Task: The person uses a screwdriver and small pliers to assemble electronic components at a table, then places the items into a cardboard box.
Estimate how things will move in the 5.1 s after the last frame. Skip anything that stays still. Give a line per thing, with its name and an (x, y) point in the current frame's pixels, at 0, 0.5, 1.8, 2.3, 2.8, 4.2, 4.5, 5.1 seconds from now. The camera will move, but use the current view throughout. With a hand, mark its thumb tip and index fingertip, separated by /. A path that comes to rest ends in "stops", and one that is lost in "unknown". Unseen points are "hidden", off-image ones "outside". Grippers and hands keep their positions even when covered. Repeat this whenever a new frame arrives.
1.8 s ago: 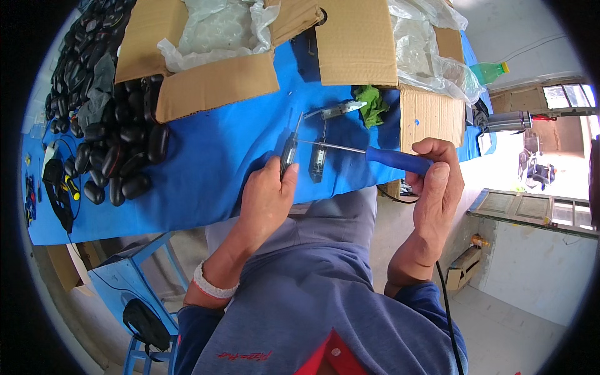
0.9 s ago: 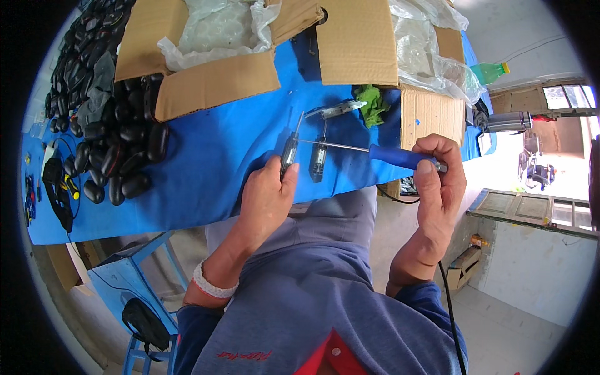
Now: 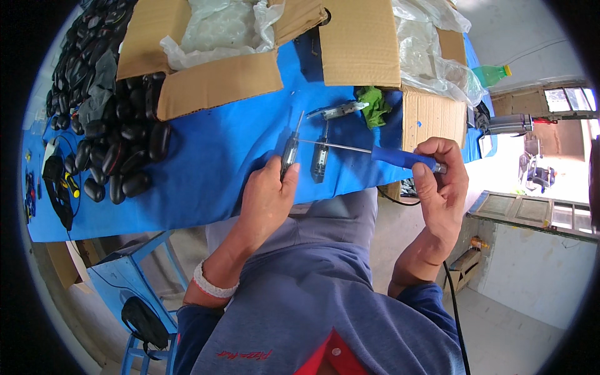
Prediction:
blue-handled screwdriver: (382, 154) (380, 155) (380, 153) (380, 151) (382, 150) (309, 73) (317, 75) (319, 67)
open cardboard box with plastic liner: (223, 37) (223, 37) (223, 37) (223, 37) (223, 37) (223, 37) (224, 27) (229, 25)
right hand: (419, 161)/(421, 150) (422, 162)/(422, 149) (414, 161)/(419, 146) (409, 162)/(415, 149) (412, 160)/(417, 147) (332, 89)/(338, 77) (340, 93)/(347, 83) (344, 82)/(353, 71)

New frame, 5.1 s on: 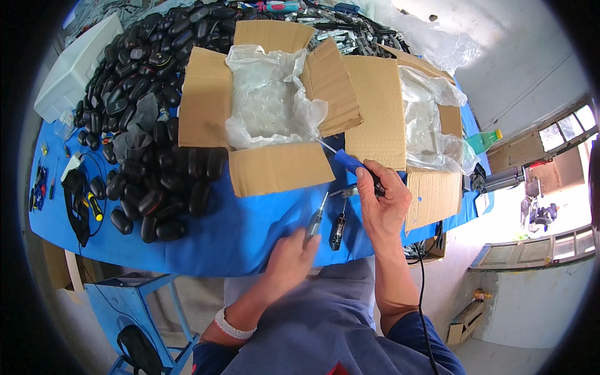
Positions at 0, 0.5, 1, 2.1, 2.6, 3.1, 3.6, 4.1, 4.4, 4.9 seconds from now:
blue-handled screwdriver: (343, 158) (345, 161) (344, 161) (341, 235) (337, 234) (332, 238) (335, 236) (331, 238) (330, 240) (323, 237)
black and metal assembly with thin rod: (312, 228) (312, 230) (313, 231) (322, 237) (320, 239) (316, 239) (321, 240) (320, 240) (318, 241) (309, 237)
left hand: (318, 237)/(304, 247) (318, 239)/(304, 247) (317, 240)/(304, 248) (337, 244)/(318, 248) (336, 248)/(320, 248) (333, 249)/(317, 248) (334, 250)/(318, 251) (333, 251)/(316, 250) (333, 251)/(318, 249) (327, 246)/(316, 246)
right hand: (362, 172)/(369, 162) (365, 173)/(369, 166) (361, 181)/(368, 166) (348, 257)/(345, 246) (322, 269)/(329, 255) (355, 228)/(360, 217) (346, 188)/(346, 189) (359, 122)/(354, 121) (321, 81)/(312, 83) (334, 261)/(340, 244)

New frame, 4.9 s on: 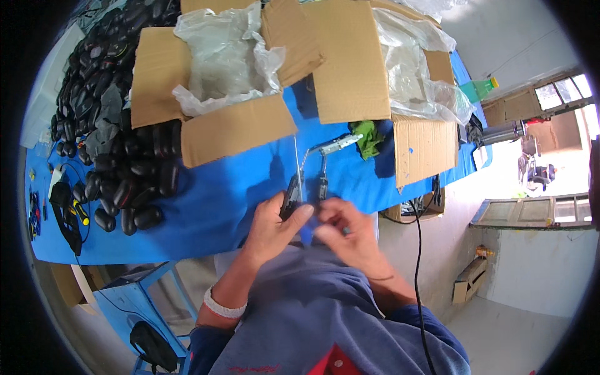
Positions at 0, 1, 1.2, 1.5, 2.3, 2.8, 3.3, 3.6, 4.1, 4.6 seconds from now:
blue-handled screwdriver: (302, 200) (349, 169) (346, 167) (339, 152) stops
black and metal assembly with thin rod: (290, 201) (276, 193) (274, 192) (274, 192) (281, 195) (283, 192) (294, 196) (299, 201) (299, 199) (295, 197)
left hand: (310, 209)/(299, 210) (279, 189)/(285, 210) (275, 188)/(283, 209) (275, 188)/(283, 209) (283, 193)/(287, 213) (285, 191)/(290, 211) (306, 202)/(295, 214) (316, 209)/(299, 214) (309, 206)/(296, 217) (298, 198)/(299, 219)
right hand: (319, 226)/(325, 205) (347, 179)/(351, 164) (341, 177)/(347, 162) (347, 172)/(353, 160) (290, 163)/(284, 172) (295, 159)/(290, 166) (306, 172)/(301, 173) (314, 174)/(308, 178) (315, 181)/(307, 180) (313, 177)/(306, 175)

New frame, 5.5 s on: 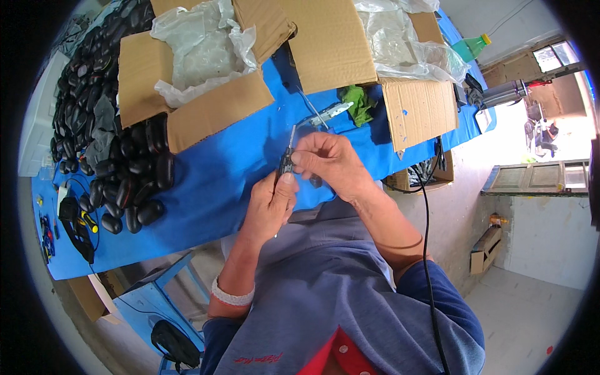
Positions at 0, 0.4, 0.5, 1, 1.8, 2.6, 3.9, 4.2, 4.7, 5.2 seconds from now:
left hand: (287, 172)/(294, 193) (286, 171)/(292, 193) (285, 170)/(292, 193) (278, 169)/(291, 190) (296, 174)/(294, 188) (292, 172)/(295, 188) (280, 170)/(288, 192) (284, 173)/(290, 193) (277, 168)/(288, 191) (260, 162)/(286, 189)
right hand: (295, 158)/(297, 159) (295, 158)/(296, 157) (293, 158)/(295, 156) (293, 156)/(290, 154) (295, 157)/(297, 158) (297, 155)/(295, 154) (289, 161)/(290, 155) (291, 163)/(292, 159) (291, 159)/(288, 155) (286, 148)/(276, 149)

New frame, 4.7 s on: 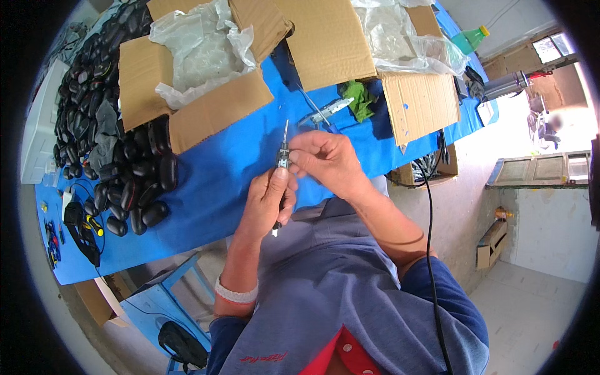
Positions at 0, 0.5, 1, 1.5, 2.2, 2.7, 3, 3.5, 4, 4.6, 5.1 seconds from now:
black and metal assembly with thin rod: (282, 171) (279, 172) (274, 173) (274, 172) (275, 174) (284, 174) (286, 174) (282, 176) (281, 174) (293, 172) (300, 176)
left hand: (280, 166)/(291, 188) (262, 160)/(289, 186) (250, 156)/(286, 183) (254, 155)/(286, 183) (258, 157)/(286, 184) (273, 161)/(291, 189) (275, 161)/(293, 190) (269, 160)/(289, 191) (268, 160)/(287, 190) (294, 172)/(297, 193) (310, 179)/(296, 194)
right hand: (293, 156)/(290, 152) (288, 145)/(278, 146) (285, 143)/(275, 144) (287, 140)/(277, 143) (290, 140)/(277, 144) (289, 141)/(283, 148) (291, 140)/(286, 147) (290, 142)/(282, 147) (295, 137)/(284, 142) (308, 153)/(299, 149) (320, 158)/(312, 156)

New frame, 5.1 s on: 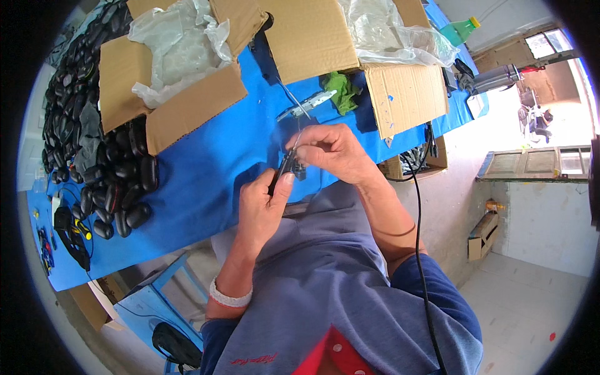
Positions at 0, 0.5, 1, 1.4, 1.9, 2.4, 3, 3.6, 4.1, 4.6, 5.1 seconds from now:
black and metal assembly with thin rod: (280, 172) (282, 175) (278, 175) (278, 175) (276, 177) (279, 177) (280, 180) (276, 176) (270, 170) (266, 170) (263, 172)
left hand: (291, 175)/(278, 190) (295, 179)/(278, 196) (292, 185)/(279, 198) (291, 185)/(281, 199) (288, 185)/(279, 198) (292, 187)/(283, 193) (294, 188)/(285, 192) (288, 185)/(282, 198) (275, 176)/(276, 197) (275, 177)/(279, 196) (261, 170)/(273, 193)
right hand: (300, 153)/(292, 152) (299, 148)/(292, 153) (294, 143)/(283, 150) (290, 146)/(277, 150) (294, 159)/(282, 127) (296, 155)/(285, 140) (298, 159)/(285, 145) (286, 148)/(284, 153) (278, 135)/(280, 149) (269, 139)/(271, 148) (263, 137)/(267, 148)

